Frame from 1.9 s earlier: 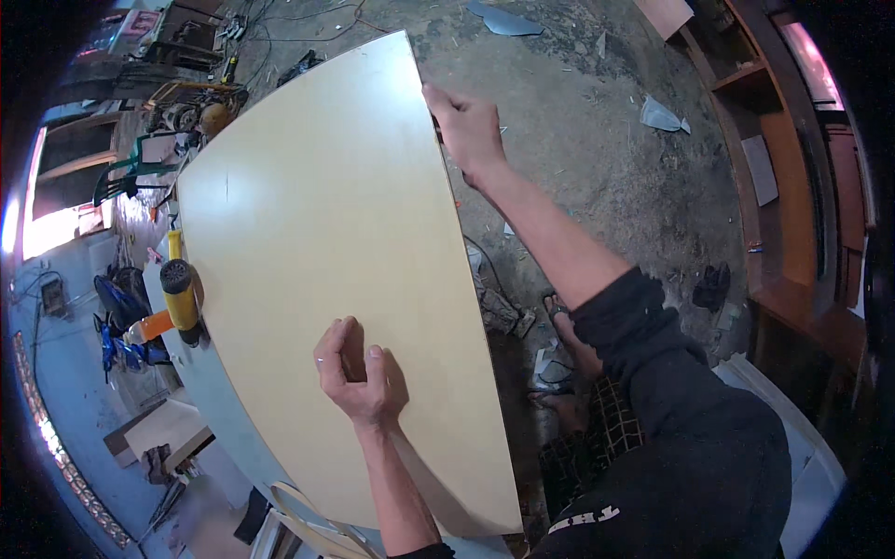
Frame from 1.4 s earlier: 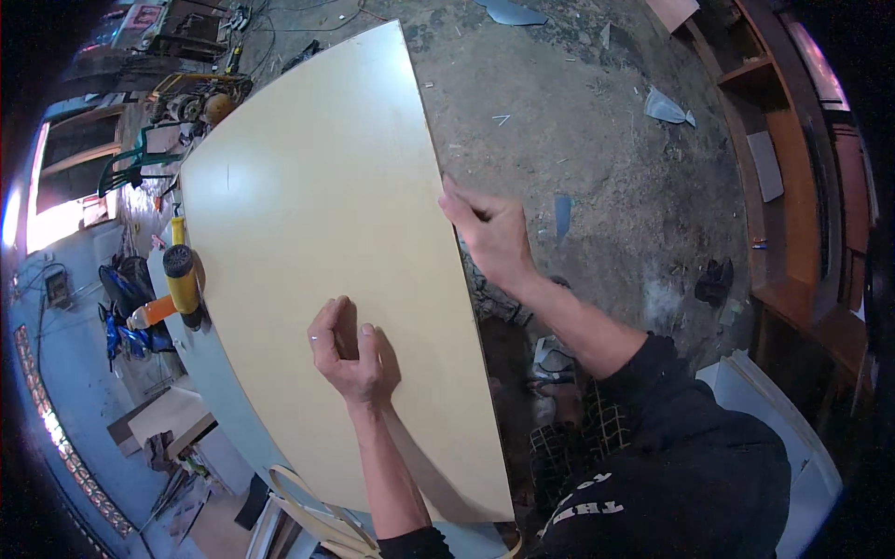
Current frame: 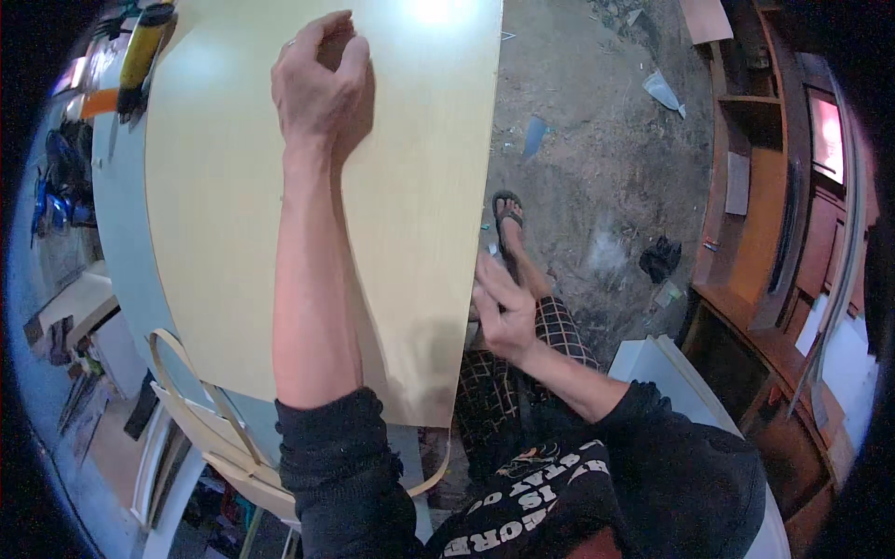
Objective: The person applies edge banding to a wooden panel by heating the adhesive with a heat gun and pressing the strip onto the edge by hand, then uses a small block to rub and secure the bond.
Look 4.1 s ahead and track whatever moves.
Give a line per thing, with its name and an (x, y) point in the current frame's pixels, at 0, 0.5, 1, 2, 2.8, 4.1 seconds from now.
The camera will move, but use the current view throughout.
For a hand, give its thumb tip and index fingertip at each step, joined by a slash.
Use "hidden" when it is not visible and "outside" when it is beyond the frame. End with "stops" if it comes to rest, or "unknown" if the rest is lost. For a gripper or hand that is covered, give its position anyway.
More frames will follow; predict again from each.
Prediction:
yellow and black heat gun: (141, 50) (141, 50) (141, 50) (141, 50) (142, 67) outside
left hand: (359, 37)/(345, 18) (471, 306)/(415, 249) (400, 426)/(355, 418) unknown
right hand: (476, 289)/(471, 257) (493, 430)/(488, 424) (432, 57)/(444, 72) unknown

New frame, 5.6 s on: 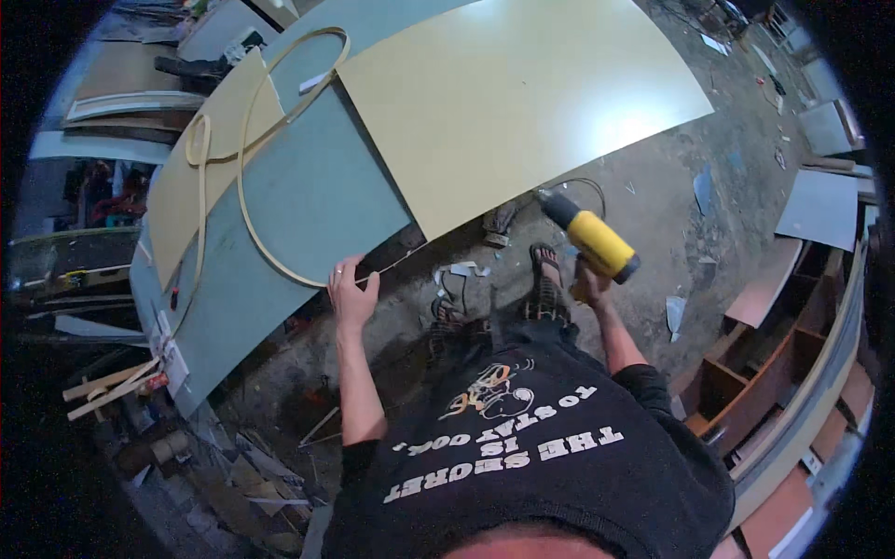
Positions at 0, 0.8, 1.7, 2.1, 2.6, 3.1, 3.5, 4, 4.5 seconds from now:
yellow and black heat gun: (597, 240) (578, 249) (751, 162) (682, 190) (568, 228) (519, 250) (540, 249) (693, 189) (721, 169)
left hand: (373, 275)/(360, 258) (349, 276)/(341, 260) (365, 290)/(351, 280) (391, 350)/(376, 347) (423, 416)/(411, 415) (468, 462)/(466, 462) (447, 431)/(442, 429) (461, 365)/(449, 360) (472, 375)/(460, 371)
right hand: (576, 265)/(577, 261) (540, 257)/(550, 248) (698, 166)/(695, 169) (648, 214)/(645, 212) (560, 253)/(557, 248) (524, 255)/(528, 237) (539, 261)/(545, 245) (663, 209)/(668, 199) (691, 190)/(689, 190)

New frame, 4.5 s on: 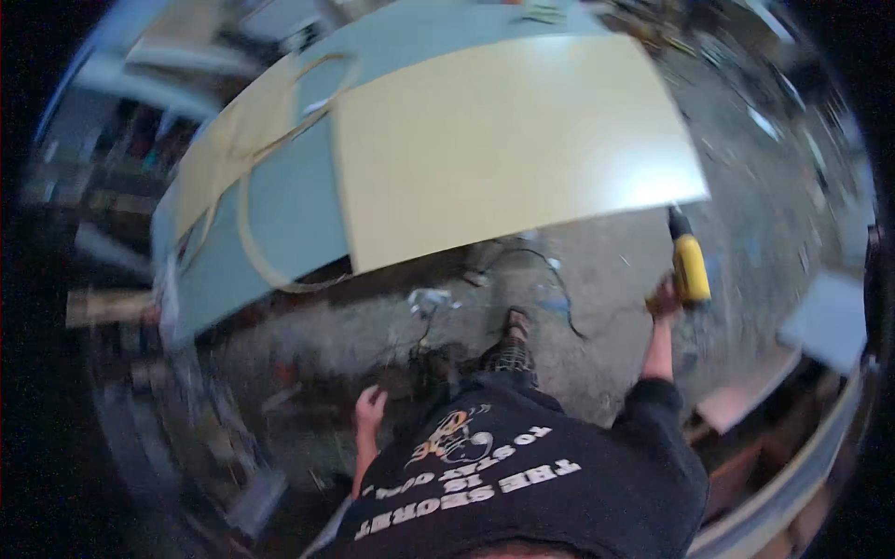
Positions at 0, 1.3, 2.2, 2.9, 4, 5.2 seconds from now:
yellow and black heat gun: (688, 264) (215, 345) (187, 316) (187, 315) (187, 315) hidden
long white wooden block: (316, 105) (316, 105) (316, 105) (316, 105) (316, 105) (210, 100)
left hand: (384, 394)/(377, 386) (344, 443)/(348, 443) (264, 402)/(264, 398) (221, 326)/(229, 318) (304, 155)/(304, 145) (202, 148)/(201, 144)
right hand: (660, 277)/(660, 277) (252, 353)/(245, 339) (211, 315)/(208, 305) (259, 340)/(254, 321) (465, 438)/(477, 437) (439, 324)/(452, 317)

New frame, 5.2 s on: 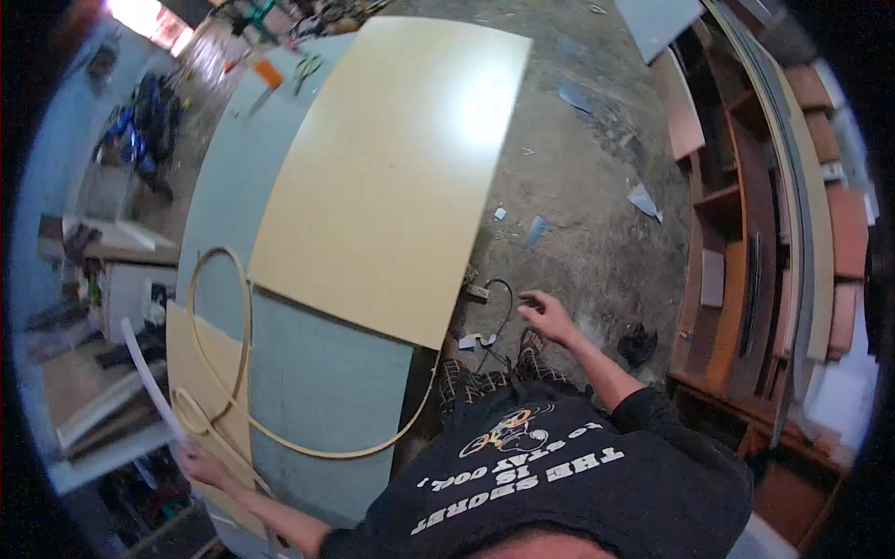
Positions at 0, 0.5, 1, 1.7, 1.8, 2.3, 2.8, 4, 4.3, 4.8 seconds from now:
long white wooden block: (154, 389) (562, 272) (572, 200) (534, 53) (538, 52) (543, 42) (543, 38) (488, 258) (499, 206) (476, 329)
left hand: (193, 435)/(189, 435) (491, 337)/(483, 310) (343, 236)/(321, 222) (339, 237)/(310, 235) (340, 237)/(312, 235) (343, 235)/(315, 235) (372, 243)/(350, 217) (397, 236)/(376, 201) (396, 234)/(378, 197) (400, 228)/(384, 193)
right hand: (521, 310)/(519, 297) (544, 281)/(540, 262) (575, 194)/(570, 190) (539, 50)/(535, 45) (542, 48)/(536, 44) (551, 39)/(543, 41) (548, 42)/(540, 47) (487, 259)/(483, 256) (494, 238)/(492, 246) (474, 337)/(479, 319)

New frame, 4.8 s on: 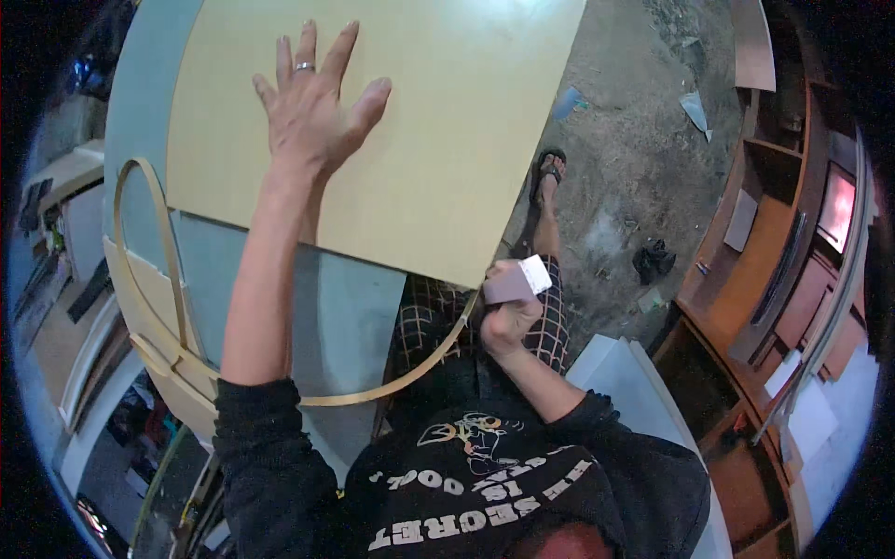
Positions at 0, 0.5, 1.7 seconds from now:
long white wooden block: (513, 282) (511, 283) (322, 246)
left hand: (383, 84)/(355, 24) (387, 80)/(355, 25) (409, 250)/(390, 244)
right hand: (508, 295)/(512, 250) (512, 311)/(514, 272) (315, 205)/(297, 192)

